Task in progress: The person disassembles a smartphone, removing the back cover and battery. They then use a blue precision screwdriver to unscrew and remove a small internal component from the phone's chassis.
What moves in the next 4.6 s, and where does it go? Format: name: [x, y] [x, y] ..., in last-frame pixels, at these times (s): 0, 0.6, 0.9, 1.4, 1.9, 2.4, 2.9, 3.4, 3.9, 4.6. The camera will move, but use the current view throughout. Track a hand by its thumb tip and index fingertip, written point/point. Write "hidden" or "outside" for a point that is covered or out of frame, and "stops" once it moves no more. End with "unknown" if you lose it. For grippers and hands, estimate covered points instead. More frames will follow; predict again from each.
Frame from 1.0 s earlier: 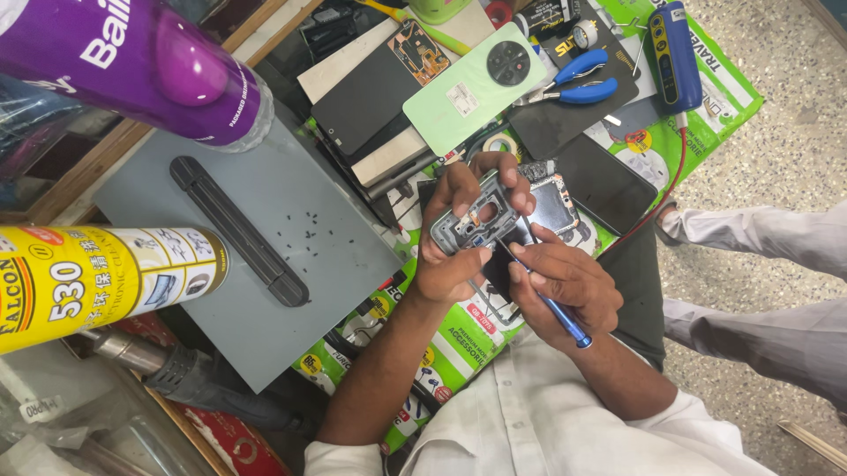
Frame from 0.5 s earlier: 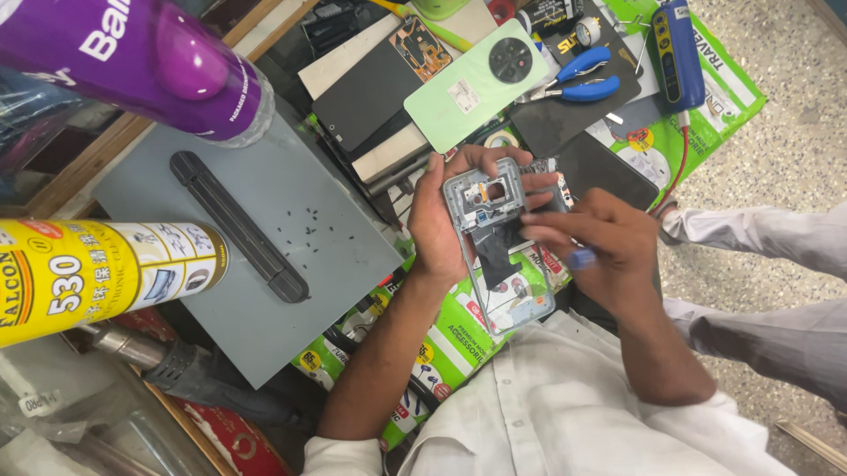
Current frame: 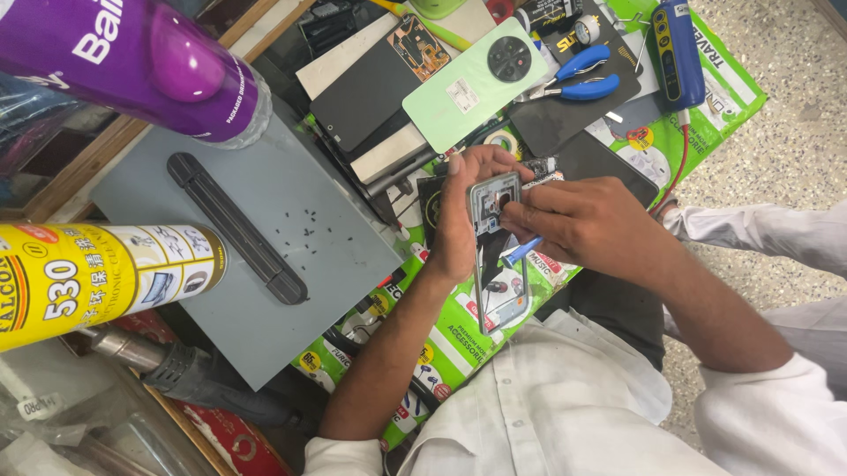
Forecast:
gray-green smartphone chassis frame: [499, 250] [506, 252] [507, 252] [501, 247] [497, 229] stops
blue precision screwdriver: [532, 245] [531, 248] [538, 252] [601, 241] [578, 254] [554, 237] [529, 239] [566, 221] [581, 239] [536, 249]
left hand: [450, 159]/[510, 163] [431, 158]/[494, 148] [431, 156]/[496, 147] [421, 158]/[493, 156] [437, 206]/[476, 156] [480, 275]/[496, 184] [461, 271]/[481, 179] [397, 209]/[453, 153] [406, 217]/[451, 158] [470, 270]/[485, 181]
right hand: [539, 246]/[509, 212] [529, 229]/[515, 208] [527, 222]/[525, 206] [586, 204]/[590, 206] [518, 239]/[525, 223] [509, 237]/[515, 229] [503, 243]/[521, 236] [550, 224]/[550, 230] [529, 223]/[539, 206] [506, 237]/[516, 229]

